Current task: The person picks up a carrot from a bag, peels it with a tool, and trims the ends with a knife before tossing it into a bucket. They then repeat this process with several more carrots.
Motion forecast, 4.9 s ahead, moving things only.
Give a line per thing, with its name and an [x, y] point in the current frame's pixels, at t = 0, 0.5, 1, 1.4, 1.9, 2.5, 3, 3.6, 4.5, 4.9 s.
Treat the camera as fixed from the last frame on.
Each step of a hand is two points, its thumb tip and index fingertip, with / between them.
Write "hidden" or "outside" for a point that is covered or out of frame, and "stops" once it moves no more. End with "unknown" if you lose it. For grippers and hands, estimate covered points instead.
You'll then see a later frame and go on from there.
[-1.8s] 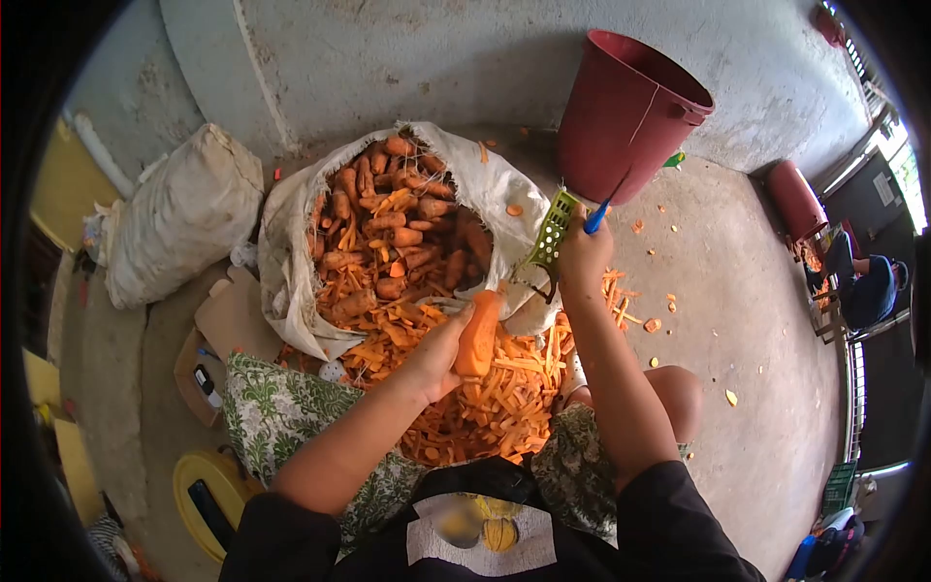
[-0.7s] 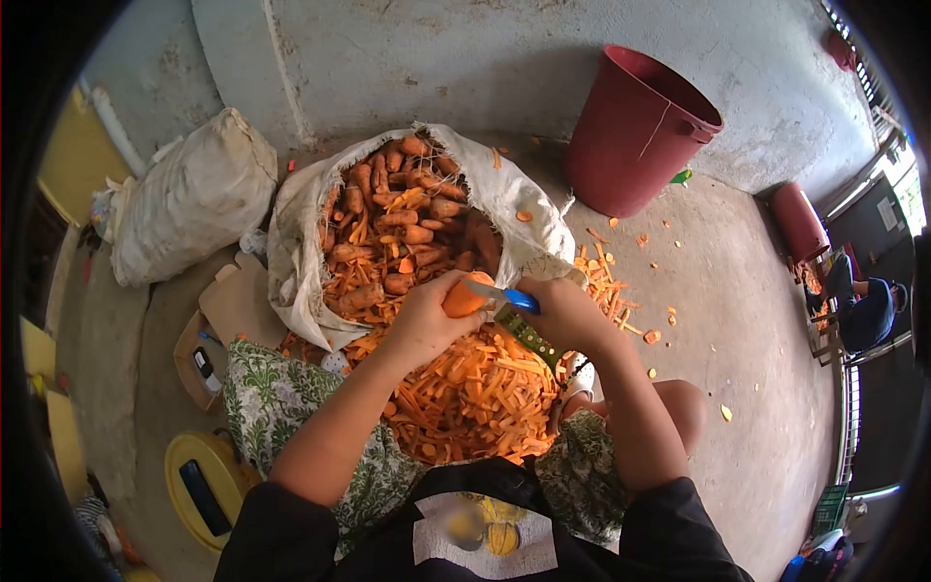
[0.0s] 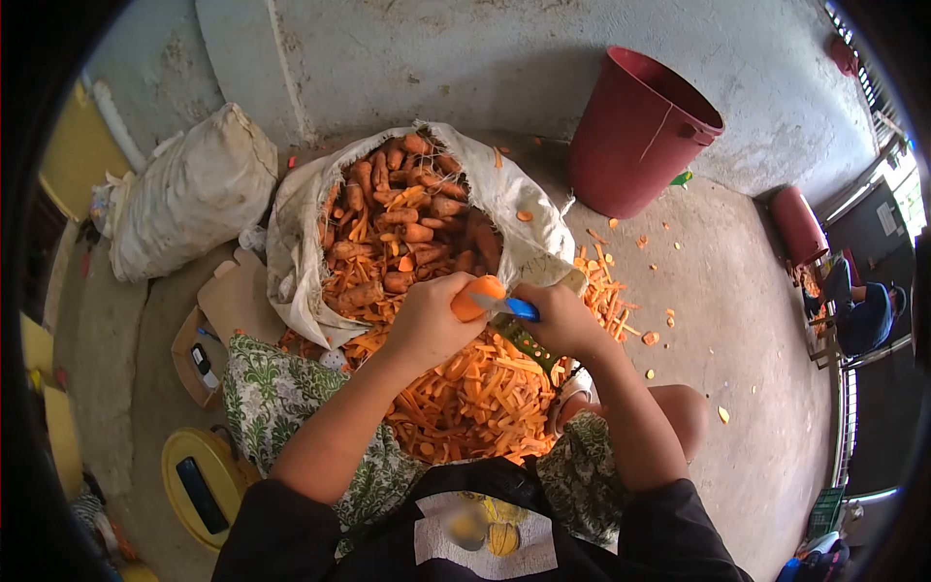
blue-handled knife: [506, 304] [546, 266] [516, 258] [498, 277] [490, 306] [539, 262] [495, 307] [533, 267] [490, 318] [721, 102]
green grater-peeler: [527, 343] [546, 315] [508, 347] [515, 336] [523, 350] [535, 310] [523, 348] [537, 310] [512, 384] [688, 131]
orange carrot: [476, 298] [522, 386] [489, 303] [467, 287] [466, 293] [486, 344] [459, 290] [505, 366] [466, 383] [657, 95]
left hand: [489, 318]/[480, 292] [518, 380]/[526, 347] [498, 320]/[486, 289] [475, 323]/[466, 295] [479, 322]/[485, 298] [489, 371]/[495, 341] [474, 327]/[476, 303] [509, 392]/[516, 360] [463, 354]/[447, 332] [444, 314]/[423, 305]
right hand: [521, 316]/[517, 304] [548, 288]/[552, 292] [492, 299]/[479, 295] [507, 294]/[512, 286] [511, 316]/[518, 300] [537, 279]/[542, 280] [521, 316]/[518, 300] [535, 289]/[535, 282] [482, 357]/[481, 355] [698, 102]/[685, 101]

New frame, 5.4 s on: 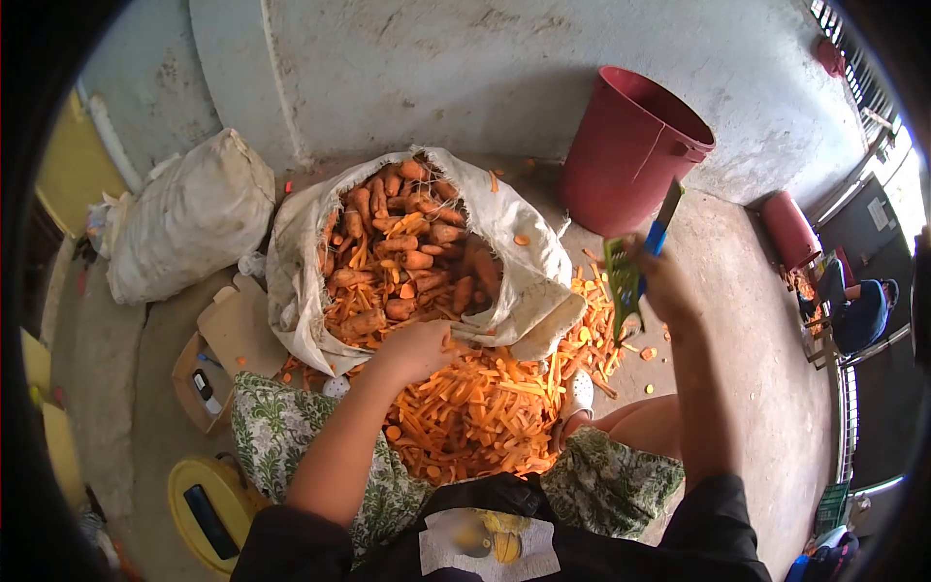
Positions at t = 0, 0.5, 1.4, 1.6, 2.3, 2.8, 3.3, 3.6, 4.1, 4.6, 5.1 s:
blue-handled knife: [662, 221] [644, 259] [618, 289] [620, 288] [621, 252] [611, 275] [583, 282] [614, 264] [608, 267] [557, 288] [639, 264]
green grater-peeler: [624, 287] [618, 308] [613, 311] [613, 310] [598, 288] [547, 324] [522, 328] [569, 282] [555, 293] [502, 339] [585, 278]
long thick carrot: [486, 271] [486, 271] [486, 261] [484, 258] [497, 247] [510, 362] [509, 361] [533, 387] [499, 353] [493, 359] [514, 383]
left hand: [453, 352]/[437, 348] [441, 361]/[433, 363] [490, 279]/[494, 270] [490, 275]/[498, 262] [486, 228]/[502, 251] [485, 309]/[519, 309] [495, 317]/[526, 319] [517, 347]/[541, 361] [477, 318]/[506, 332] [480, 324]/[509, 334] [507, 348]/[525, 367]
right hand: [631, 239]/[616, 242] [618, 275]/[618, 288] [609, 294]/[612, 293] [609, 292]/[614, 292] [603, 258]/[603, 266] [573, 278]/[558, 300] [552, 284]/[540, 304] [602, 255]/[590, 274] [586, 257]/[577, 278] [530, 291]/[527, 307] [611, 258]/[599, 270]

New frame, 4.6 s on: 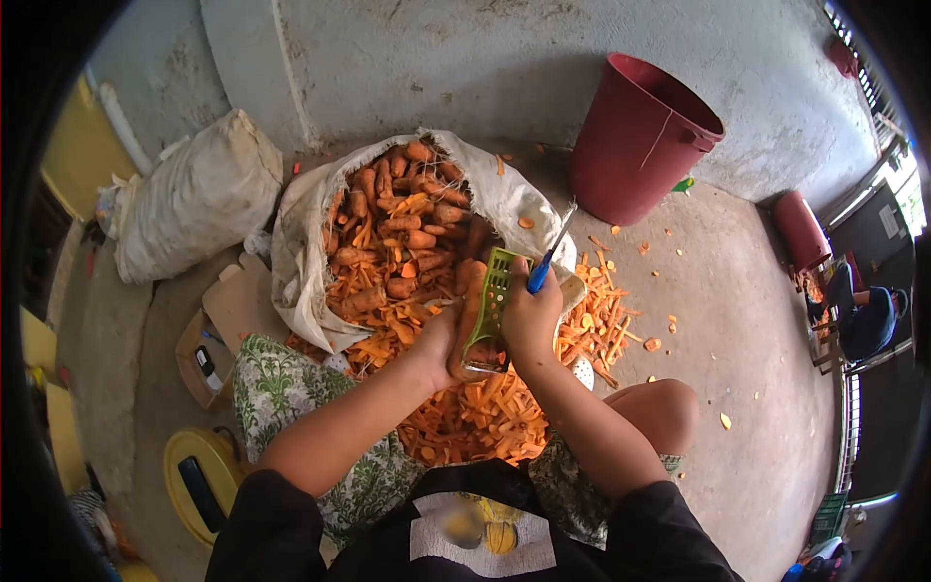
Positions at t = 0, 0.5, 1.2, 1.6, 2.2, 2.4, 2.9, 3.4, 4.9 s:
blue-handled knife: [548, 258] [637, 241] [643, 246] [560, 265] [565, 266] [566, 268] [632, 256] [551, 271] [627, 255]
green grater-peeler: [490, 308] [581, 254] [587, 258] [510, 296] [502, 307] [503, 311] [590, 267] [498, 309] [587, 271]
long thick carrot: [473, 320] [497, 349] [501, 351] [490, 360] [487, 356] [487, 358] [509, 366] [485, 359] [510, 370]
left hand: [469, 293]/[498, 303] [495, 319]/[515, 340] [496, 322]/[518, 342] [490, 321]/[513, 336] [490, 311]/[513, 324] [492, 313]/[516, 325] [504, 330]/[523, 357] [484, 317]/[506, 326] [507, 335]/[516, 353]
right hand: [520, 259]/[517, 277] [608, 234]/[596, 246] [615, 240]/[601, 251] [548, 255]/[540, 267] [533, 267]/[525, 278] [533, 269]/[527, 283] [618, 247]/[613, 258] [526, 267]/[520, 283] [613, 250]/[609, 263]

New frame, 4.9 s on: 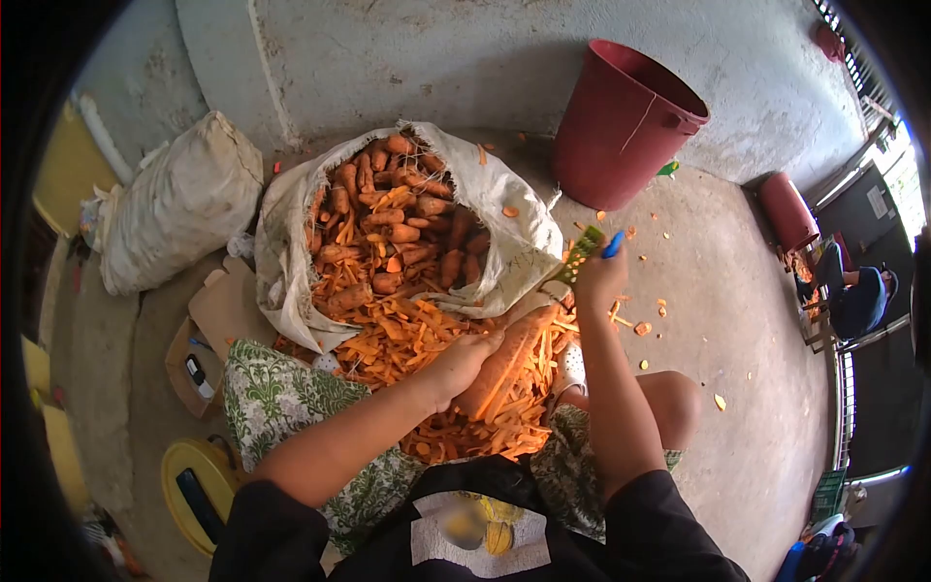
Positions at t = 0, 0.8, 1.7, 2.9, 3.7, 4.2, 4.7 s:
blue-handled knife: [617, 242] [520, 281] [551, 257] [535, 263] [555, 250] [501, 300] [532, 279]
green grater-peeler: [576, 259] [476, 317] [489, 298] [488, 299] [505, 301] [525, 348] [533, 322]
long thick carrot: [502, 364] [477, 366] [468, 342] [473, 350] [468, 323] [470, 302] [498, 375]
left hand: [497, 329]/[507, 346] [472, 314]/[495, 325] [470, 298]/[495, 311] [478, 306]/[501, 323] [483, 307]/[490, 306] [476, 343]/[470, 309] [502, 393]/[506, 364]
right hand: [601, 237]/[598, 250] [497, 271]/[501, 281] [522, 252]/[515, 270] [520, 252]/[521, 267] [520, 255]/[520, 266] [524, 316]/[529, 304] [523, 296]/[528, 298]

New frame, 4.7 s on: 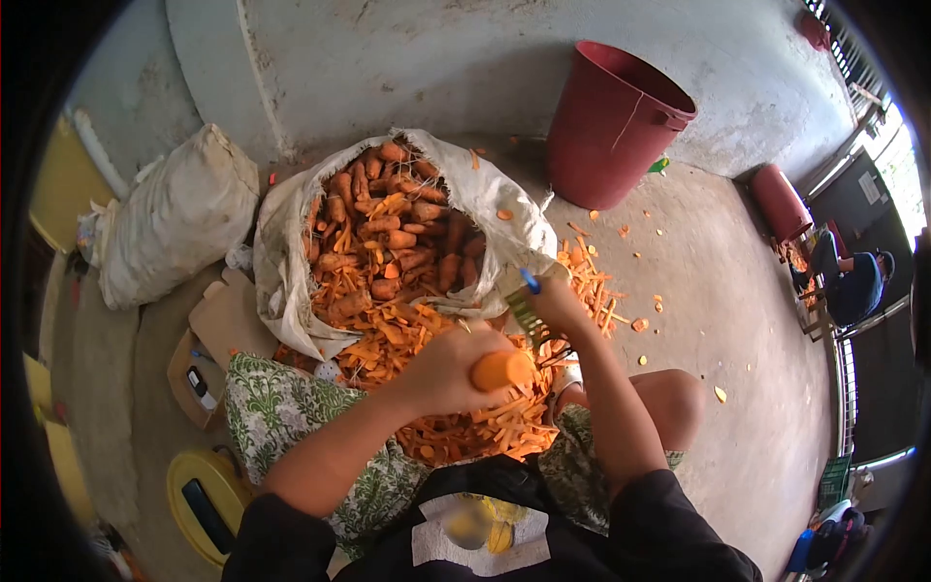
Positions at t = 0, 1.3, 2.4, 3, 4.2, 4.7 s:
blue-handled knife: [528, 278] [486, 328] [534, 260] [470, 352] [606, 230] [612, 257]
green grater-peeler: [531, 320] [519, 368] [515, 336] [483, 409] [610, 269] [622, 288]
long thick carrot: [500, 370] [453, 315] [468, 324] [446, 377] hidden hidden
left hand: [504, 386]/[507, 358] [473, 355]/[473, 318] [492, 361]/[486, 312] [374, 253]/[379, 260] [439, 346]/[434, 346] [456, 285]/[460, 279]
right hand: [520, 295]/[525, 297] [503, 339]/[498, 322] [499, 291]/[491, 300] [462, 368]/[459, 381] [602, 237]/[607, 238] [609, 267]/[614, 270]

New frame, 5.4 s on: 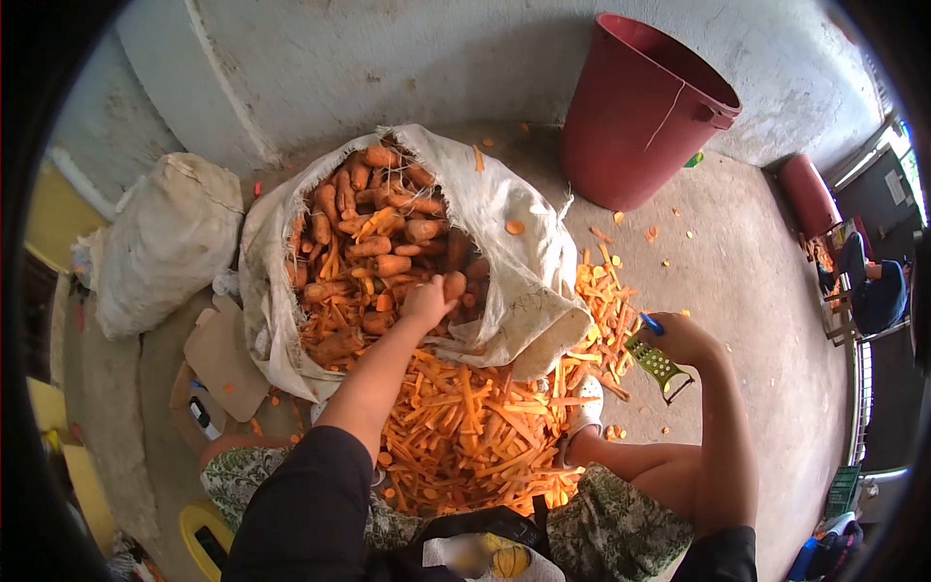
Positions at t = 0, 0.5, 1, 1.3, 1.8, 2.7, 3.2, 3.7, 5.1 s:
blue-handled knife: [649, 322] [625, 322] [616, 351] [586, 398] [577, 356] [570, 375] [581, 371] [568, 372] [652, 287]
green grater-peeler: [658, 367] [613, 377] [554, 452] [538, 488] [488, 424] [483, 435] [488, 428] [483, 430] [588, 332]
thick tapered carrot: [451, 288] [454, 285] [450, 404] [469, 481] [470, 453] [469, 450] [468, 449] [474, 452] [496, 466]
left hand: [453, 303]/[441, 284] [464, 318]/[455, 265] [376, 433]/[436, 405] [442, 517]/[497, 510] [458, 431]/[493, 433] [466, 423]/[500, 430] [467, 419]/[498, 431] [463, 417]/[493, 437] [482, 451]/[500, 464]
right hand: [644, 338]/[648, 336] [605, 346]/[602, 346] [554, 395]/[526, 392] [522, 452]/[503, 439] [523, 366]/[511, 392] [524, 379]/[522, 405] [524, 375]/[523, 400] [519, 378]/[510, 398] [629, 298]/[620, 316]

